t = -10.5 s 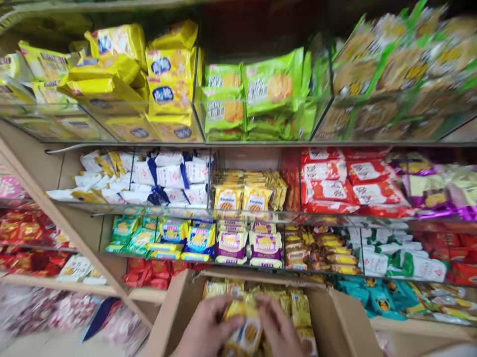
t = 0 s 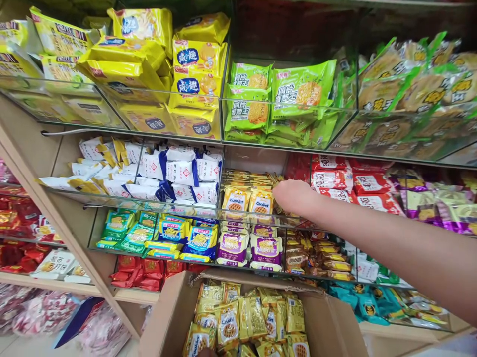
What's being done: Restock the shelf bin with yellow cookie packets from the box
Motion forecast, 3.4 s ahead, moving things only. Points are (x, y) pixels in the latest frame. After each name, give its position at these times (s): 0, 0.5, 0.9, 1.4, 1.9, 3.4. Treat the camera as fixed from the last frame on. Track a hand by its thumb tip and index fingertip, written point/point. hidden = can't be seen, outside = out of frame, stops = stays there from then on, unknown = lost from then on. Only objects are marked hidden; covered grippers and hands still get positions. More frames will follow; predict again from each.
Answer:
stack of yellow cookie packets: hidden hidden hidden hidden (228, 329) (270, 316)
right hand: (287, 202)/(282, 200) (293, 209)/(286, 206) (292, 208)/(289, 202) outside/(247, 317) (260, 324)/(248, 303) (284, 305)/(281, 295)

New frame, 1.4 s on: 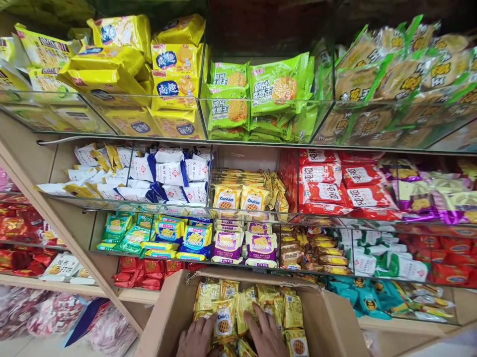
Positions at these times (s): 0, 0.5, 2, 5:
stack of yellow cookie packets: hidden (223, 326) (260, 310) (278, 205)
left hand: (208, 356)/(216, 315) (223, 308)/(225, 312) (256, 341)/(253, 279) unknown
right hand: outside/(244, 314) (256, 321)/(244, 300) (274, 300)/(272, 291) (270, 196)/(265, 188)

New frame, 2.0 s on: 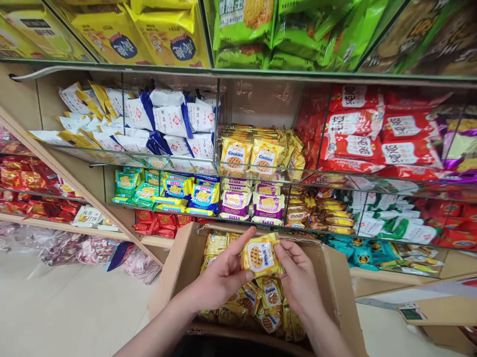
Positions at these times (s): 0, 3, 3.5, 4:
stack of yellow cookie packets: (261, 256) (288, 165) (290, 164) (293, 162)
right hand: (276, 248)/(274, 241) (282, 151)/(276, 144) (287, 141)/(275, 130) (253, 291)/(246, 293)

